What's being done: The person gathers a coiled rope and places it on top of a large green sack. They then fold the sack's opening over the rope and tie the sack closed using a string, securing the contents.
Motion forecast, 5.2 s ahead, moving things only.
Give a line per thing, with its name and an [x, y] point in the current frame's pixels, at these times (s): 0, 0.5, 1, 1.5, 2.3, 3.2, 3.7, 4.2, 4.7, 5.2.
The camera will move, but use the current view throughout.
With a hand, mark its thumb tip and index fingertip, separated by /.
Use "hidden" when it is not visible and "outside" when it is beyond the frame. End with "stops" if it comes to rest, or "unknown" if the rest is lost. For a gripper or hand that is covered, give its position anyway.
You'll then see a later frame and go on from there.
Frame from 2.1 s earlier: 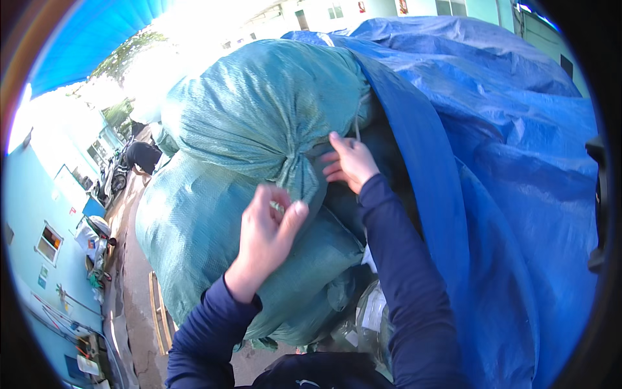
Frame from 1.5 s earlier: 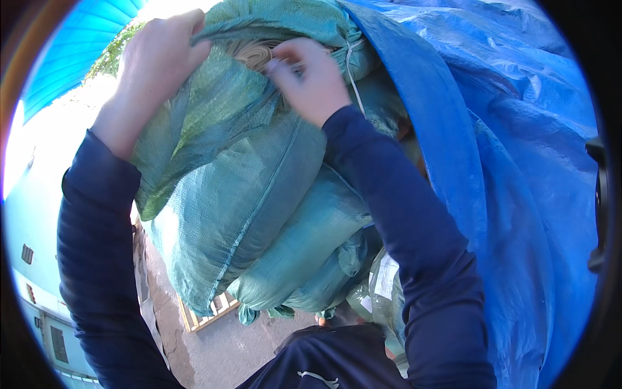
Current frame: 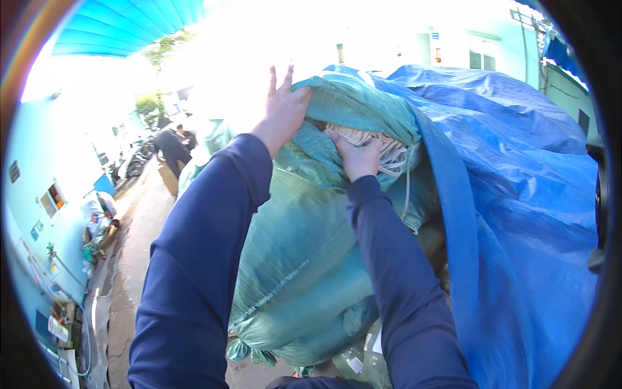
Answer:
coiled beige rope bundle: [374, 149] [369, 165] [387, 176] [372, 187] [387, 184] [380, 196] [376, 198] [427, 176] [375, 179] [360, 183]
large green woven sack: [326, 122] [308, 128] [286, 135] [294, 134] [307, 125] [289, 122] [308, 121] [305, 112] [315, 117] [320, 124]
left hand: [296, 108]/[310, 90] [307, 175]/[332, 159] [319, 195]/[320, 167] [310, 200]/[314, 165] [332, 182]/[329, 152] [334, 174]/[331, 148] [363, 149]/[375, 121] [349, 128]/[362, 87] [373, 140]/[381, 117] [374, 126]/[379, 103]
right hand: [332, 133]/[364, 138] [354, 158]/[409, 140] [390, 165]/[397, 158] [376, 173]/[431, 149] [393, 174]/[399, 164] [396, 214]/[408, 195] [371, 218]/[397, 204] [461, 219]/[458, 191] [382, 192]/[398, 173] [356, 237]/[386, 212]

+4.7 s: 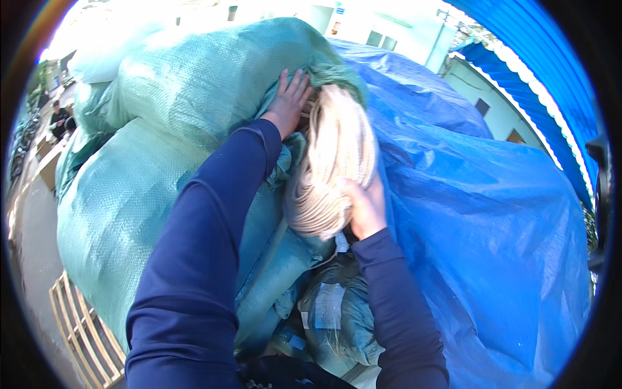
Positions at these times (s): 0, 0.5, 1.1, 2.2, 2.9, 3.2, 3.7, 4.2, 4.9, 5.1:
coiled beige rope bundle: [332, 163] [336, 177] [380, 143] [313, 153] [279, 181] [284, 177] [300, 171] [273, 173] [244, 103] [270, 106]
large green woven sack: [228, 78] [228, 88] [218, 86] [229, 74] [229, 74] [229, 74] [229, 74] [225, 65] [279, 55] [280, 52]
left hand: [297, 111]/[311, 86] [295, 95]/[308, 70] [302, 87]/[314, 64] [169, 234]/[157, 211] [144, 237]/[139, 221] [136, 220]/[131, 202] [281, 208]/[224, 126] [236, 210]/[201, 170] [189, 56]/[195, 20] [231, 80]/[235, 22]
right hand: [340, 179]/[350, 155] [336, 240]/[359, 206] [439, 171]/[425, 159] [310, 133]/[322, 139] [260, 198]/[283, 190] [242, 203]/[282, 200] [299, 244]/[306, 237] [332, 131]/[327, 138] [338, 115]/[334, 123] [341, 115]/[342, 119]

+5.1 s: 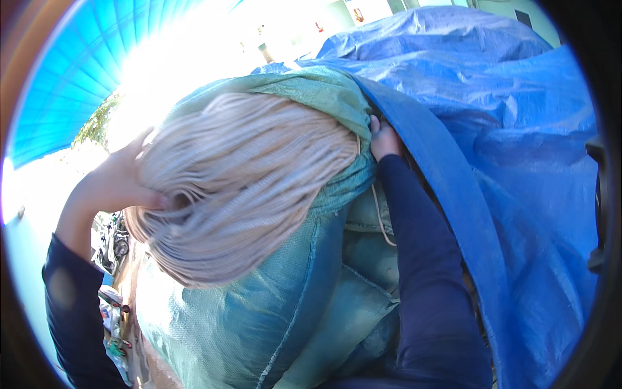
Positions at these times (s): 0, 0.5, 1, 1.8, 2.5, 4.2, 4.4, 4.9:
coiled beige rope bundle: [238, 180] [274, 222] [309, 238] [344, 230] [375, 230] [354, 235] [341, 244] [320, 280]
large green woven sack: [272, 86] [237, 111] [237, 151] [226, 161] [226, 161] [233, 126] [205, 147] [174, 196]
left hand: [164, 200]/[153, 133] [273, 215]/[246, 207] [298, 321]/[248, 269] [324, 323]/[279, 275] [352, 300]/[349, 280] [223, 202]/[214, 152] [230, 188]/[226, 157] [219, 181]/[215, 161]
right hand: [370, 116]/[380, 118] [358, 103]/[366, 116] [365, 96]/[370, 106] [368, 235]/[359, 225] [360, 205]/[409, 155] [317, 190]/[335, 185] [302, 189]/[301, 191] [296, 291]/[307, 272]

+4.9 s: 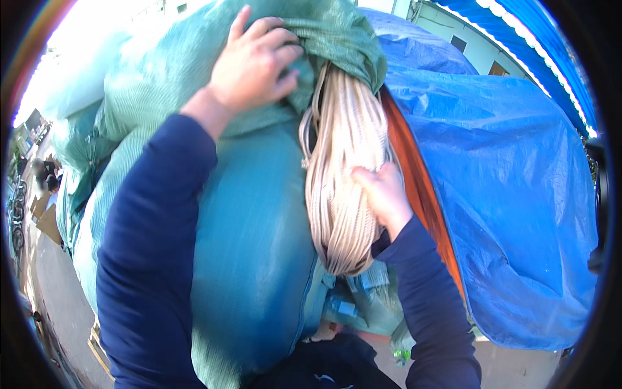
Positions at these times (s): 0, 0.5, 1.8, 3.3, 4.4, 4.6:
coiled beige rope bundle: [345, 170] [365, 155] [359, 119] [341, 148] [345, 150] [345, 160]
large green woven sack: [214, 68] [250, 54] [228, 49] [250, 57] [254, 62] [248, 63]
left hand: [289, 67]/[298, 49] [363, 83]/[363, 62] [382, 43]/[385, 41] [345, 79]/[322, 67] [345, 83]/[318, 79] [352, 82]/[325, 77]
right hand: [350, 168]/[344, 159] [369, 176]/[368, 160] [336, 52]/[341, 52] [340, 50]/[344, 52] [343, 53]/[349, 51] [331, 50]/[339, 43]

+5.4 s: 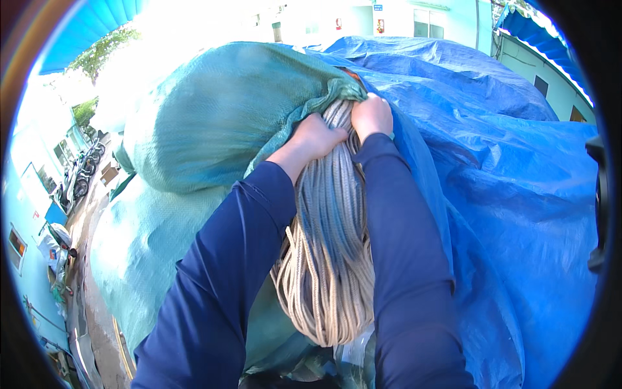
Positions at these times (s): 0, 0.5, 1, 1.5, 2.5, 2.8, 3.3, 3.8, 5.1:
coiled beige rope bundle: [326, 229] [336, 227] [330, 206] [331, 189] [335, 207] [343, 202] [339, 197] [344, 194] [344, 196]
large green woven sack: [233, 112] [239, 119] [230, 97] [240, 85] [239, 116] [243, 109] [232, 118] [243, 112] [222, 93]
left hand: [352, 133]/[325, 126] [344, 151]/[324, 135] [333, 127]/[309, 113] [319, 100]/[313, 100] [334, 137]/[316, 124] [334, 138]/[317, 122] [337, 142]/[319, 133] [336, 138]/[316, 120] [328, 58]/[317, 57]
right hand: [359, 96]/[367, 96] [360, 101]/[368, 97] [368, 89]/[372, 84] [373, 92]/[374, 89] [368, 90]/[373, 92] [351, 84]/[357, 81] [347, 77]/[350, 75] [361, 94]/[367, 89] [336, 89]/[339, 86]

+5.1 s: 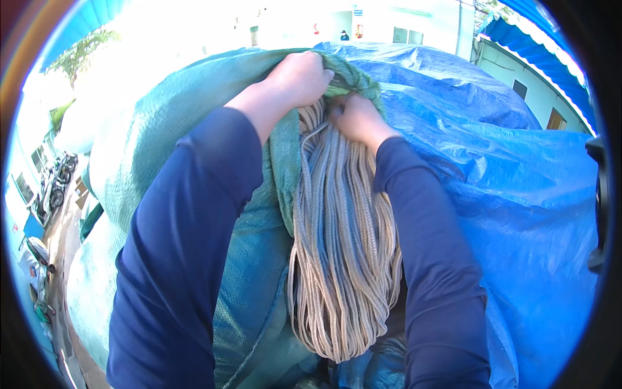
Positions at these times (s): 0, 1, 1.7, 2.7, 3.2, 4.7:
coiled beige rope bundle: [342, 233] [355, 241] [353, 235] [348, 234] [352, 235] [333, 225]
large green woven sack: [199, 112] [184, 141] [204, 127] [199, 133] [198, 137] [201, 131]
left hand: [330, 73]/[315, 71] [289, 99]/[290, 75] [322, 130]/[325, 119] [323, 134]/[325, 124] [326, 137]/[331, 122] [357, 85]/[350, 70]
right hand: [333, 108]/[335, 105] [340, 118]/[344, 110] [346, 101]/[352, 99] [344, 113]/[358, 114] [342, 115]/[362, 119] [332, 143]/[348, 146]

